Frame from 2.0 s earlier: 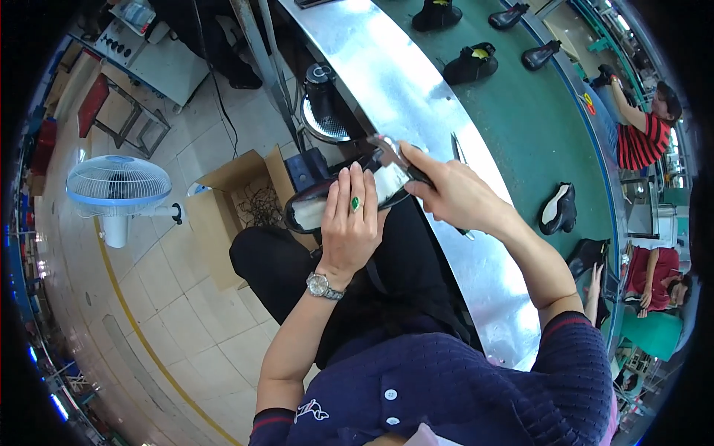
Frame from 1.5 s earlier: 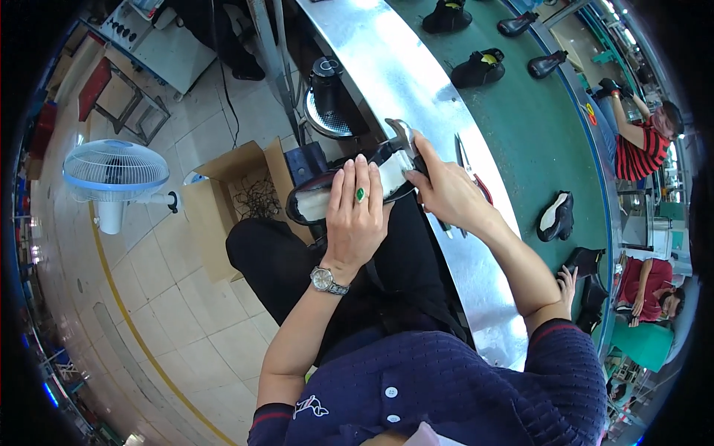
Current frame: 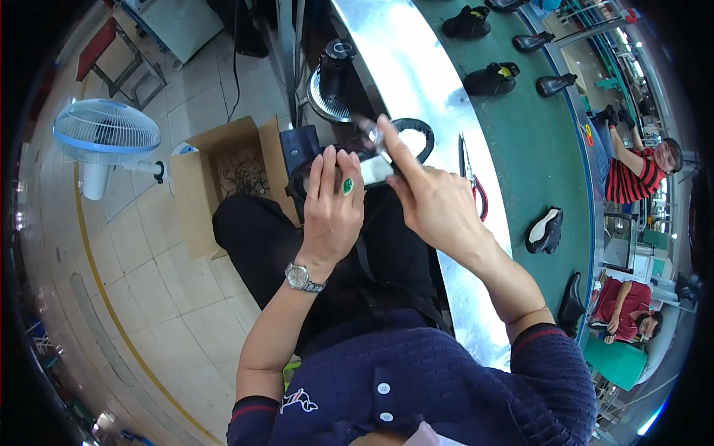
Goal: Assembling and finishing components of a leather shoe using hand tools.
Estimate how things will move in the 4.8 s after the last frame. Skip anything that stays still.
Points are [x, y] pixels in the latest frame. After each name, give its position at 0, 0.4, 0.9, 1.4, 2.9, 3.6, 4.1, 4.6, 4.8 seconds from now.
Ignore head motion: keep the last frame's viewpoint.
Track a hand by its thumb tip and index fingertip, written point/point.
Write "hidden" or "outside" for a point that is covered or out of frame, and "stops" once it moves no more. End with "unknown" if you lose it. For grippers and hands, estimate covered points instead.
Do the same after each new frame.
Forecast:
black leather boot with white insole: [366, 165] [364, 166] [364, 161] [358, 181] [327, 225] [321, 233] stops
green-handled lasting pliers: [388, 156] [378, 155] [358, 167] [404, 153] [345, 265] [288, 203] [305, 220] [321, 247] [339, 258]
left hand: [351, 188]/[353, 158] [360, 191]/[353, 163] [331, 201]/[312, 157] [335, 217]/[298, 151] [304, 224]/[310, 195] [312, 224]/[303, 194] [315, 233]/[299, 193] [315, 266]/[303, 206] [274, 248]/[316, 227]
right hand: [397, 183]/[391, 122] [385, 181]/[383, 118] [367, 193]/[357, 132] [414, 170]/[407, 129] [377, 280]/[333, 247] [324, 210]/[269, 174] [341, 226]/[287, 192] [353, 250]/[303, 221] [378, 259]/[319, 256]

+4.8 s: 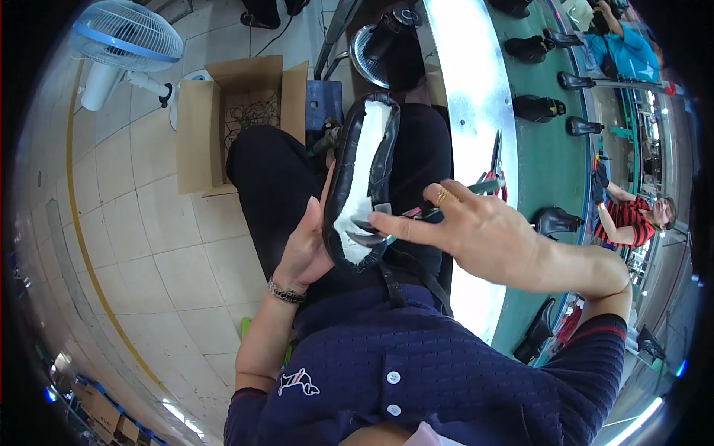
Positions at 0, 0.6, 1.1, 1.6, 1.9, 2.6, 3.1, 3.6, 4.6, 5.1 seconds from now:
black leather boot with white insole: [361, 182] [362, 175] [360, 170] [359, 176] [361, 175] [353, 176] [339, 185] [361, 160] [551, 212] [551, 212]
black leather boot with white insole: [554, 221] [554, 221] [554, 221] [554, 221] [554, 221] [554, 221] [554, 221] [554, 221] [554, 221] [550, 160]
green-handled lasting pliers: [415, 215] [402, 223] [363, 212] [392, 224] [399, 227] [358, 278] [458, 181] [481, 144] stops
left hand: [306, 193]/[351, 181] [341, 201]/[333, 163] [351, 217]/[333, 165] [317, 217]/[340, 181] [326, 213]/[334, 172] [365, 260]/[361, 222] [374, 201]/[355, 148] [401, 231]/[380, 114] [430, 213]/[433, 178] [424, 216]/[428, 168]
right hand: [432, 226]/[374, 211] [430, 208]/[362, 211] [389, 217]/[330, 177] [423, 231]/[369, 199] [425, 227]/[352, 237] [382, 258]/[319, 247] [448, 201]/[461, 158] [429, 200]/[445, 156] [540, 144]/[550, 141] [602, 158]/[593, 168]

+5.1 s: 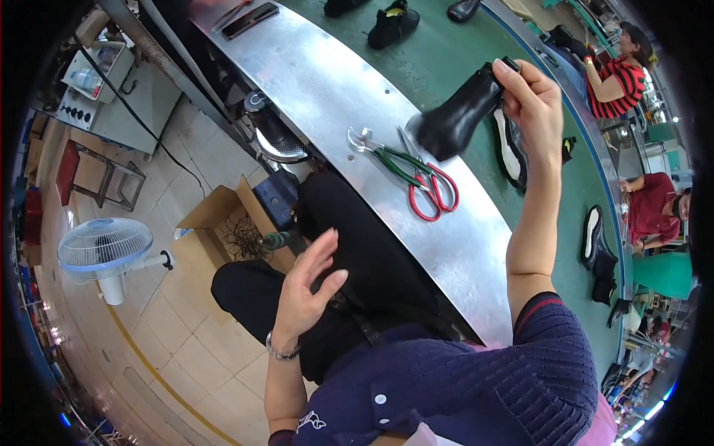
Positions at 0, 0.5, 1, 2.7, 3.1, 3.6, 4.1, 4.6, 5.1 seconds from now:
black leather boot with white insole: [460, 115] [327, 256] [274, 306] [300, 270] [296, 271] [294, 269] [299, 276] [286, 279] [290, 287]
green-handled lasting pliers: [387, 156] [389, 152] [391, 148] [296, 240] [259, 235] [236, 228] [362, 131] [368, 148] [368, 148]
red-handled scissors: [426, 178] [426, 178] [426, 178] [426, 178] [426, 178] [426, 178] [426, 178] [433, 174] [358, 281]
thin black strip: hidden hidden [236, 326] [278, 253] [275, 251] [272, 249] [282, 243] [268, 248] [270, 251]
left hand: [347, 277]/[331, 232] [349, 316]/[297, 243] [262, 326]/[262, 304] [252, 229]/[253, 213] [252, 231]/[250, 214] [251, 232]/[247, 212] [263, 221]/[259, 206] [266, 254]/[247, 230] [257, 261]/[254, 257]
right hand: [493, 66]/[495, 87] [345, 159]/[340, 151] [403, 168]/[404, 141] [320, 254]/[295, 215] [299, 235]/[250, 203] [286, 234]/[231, 201] [375, 149]/[373, 116] [450, 193]/[455, 177] [407, 279]/[386, 274]

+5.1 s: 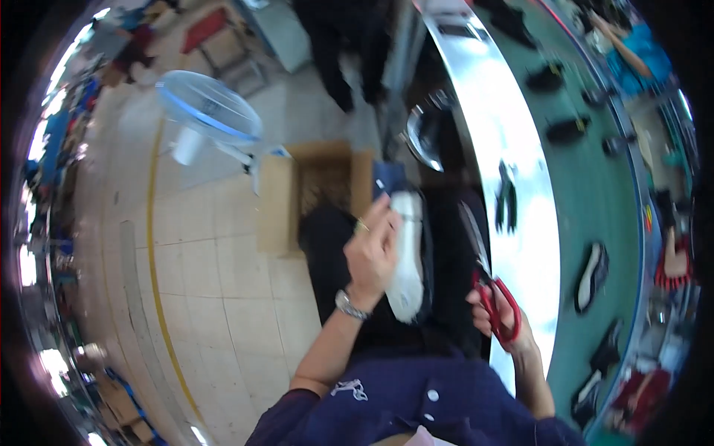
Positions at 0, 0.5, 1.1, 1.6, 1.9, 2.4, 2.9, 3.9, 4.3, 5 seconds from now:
black leather boot with white insole: [406, 256] [409, 262] [414, 257] [414, 257] [442, 253] [457, 207] [447, 203] [456, 208] [450, 205] [449, 206]
green-handled lasting pliers: [507, 196] [507, 196] [507, 196] [507, 196] [508, 186] [519, 243] [503, 221] [497, 227] [528, 183] [508, 200]
red-handled scissors: [486, 279] [441, 297] [535, 278] [552, 256] stops
thin black strip: [408, 219] [407, 226] [353, 222] hidden hidden hidden hidden hidden hidden hidden
left hand: [392, 219]/[390, 214] [394, 231]/[392, 226] [325, 220]/[326, 204] [324, 197]/[313, 178] [449, 244]/[453, 215] [468, 191]/[470, 176] [460, 164]/[451, 166] [453, 231]/[460, 188] [457, 228]/[461, 195] [459, 225]/[461, 197]
right hand: [504, 302]/[471, 295] [443, 303]/[438, 333] [524, 292]/[531, 289] [523, 233]/[539, 222] [497, 198]/[515, 188] [509, 255]/[504, 232] [490, 220]/[480, 199] [489, 248]/[494, 208] [501, 214]/[502, 173] [499, 213]/[503, 176]

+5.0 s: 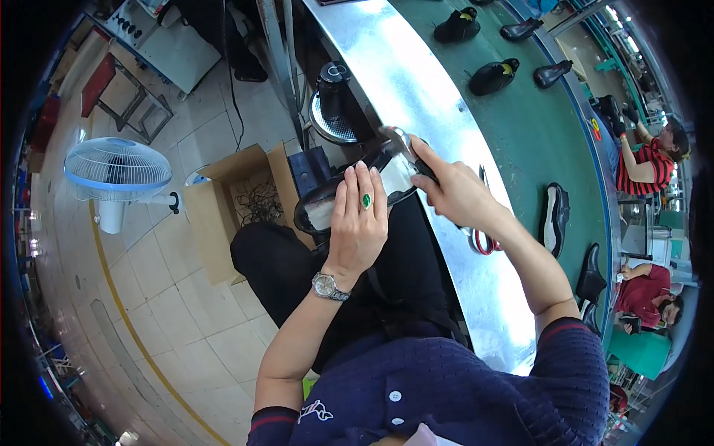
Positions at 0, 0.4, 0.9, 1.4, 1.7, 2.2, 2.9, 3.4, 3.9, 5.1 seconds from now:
black leather boot with white insole: [361, 187] [357, 188] [360, 189] [366, 187] [365, 185] [358, 188] [324, 254] [317, 259] [313, 258] [328, 250]
green-handled lasting pliers: [422, 165] [400, 164] [377, 185] [351, 191] [347, 198] [328, 202] [339, 270] [288, 311] [250, 309] [275, 291]
left hand: [380, 202]/[371, 173] [382, 202]/[371, 170] [377, 200]/[376, 185] [340, 210]/[337, 174] [342, 214]/[338, 182] [342, 226]/[291, 176] [323, 268]/[301, 251] [285, 262]/[294, 274] [293, 281]/[294, 275] [321, 286]/[304, 258]
right hand: [420, 177]/[414, 135] [413, 185]/[402, 134] [408, 193]/[395, 140] [393, 202]/[378, 146] [385, 208]/[370, 155] [364, 215]/[348, 159] [392, 265]/[375, 218] [372, 288]/[339, 245] [350, 277]/[319, 250] [365, 282]/[319, 261]

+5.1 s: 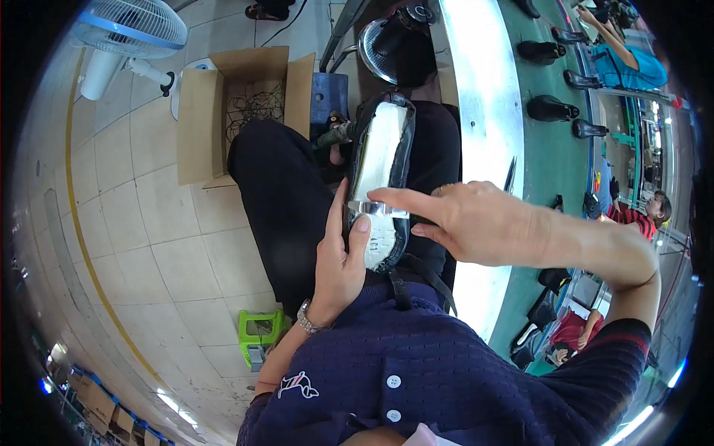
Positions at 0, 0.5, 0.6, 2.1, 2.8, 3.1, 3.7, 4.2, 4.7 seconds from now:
green-handled lasting pliers: [404, 214] [409, 223] [408, 224] [403, 163] [389, 199] [403, 202] [407, 243] [387, 232] [378, 285]
left hand: [363, 220]/[342, 182] [349, 175]/[355, 150] [358, 175]/[356, 147] [371, 186]/[353, 148] [368, 227]/[352, 159] [340, 202]/[356, 160] [351, 203]/[357, 166] [388, 247]/[354, 163] [394, 264]/[358, 162]
right hand: [429, 230]/[383, 191] [420, 235]/[383, 197] [419, 237]/[387, 198] [409, 183]/[377, 135] [408, 216]/[369, 167] [426, 218]/[382, 182] [441, 246]/[381, 234] [418, 232]/[359, 203] [403, 280]/[341, 289]

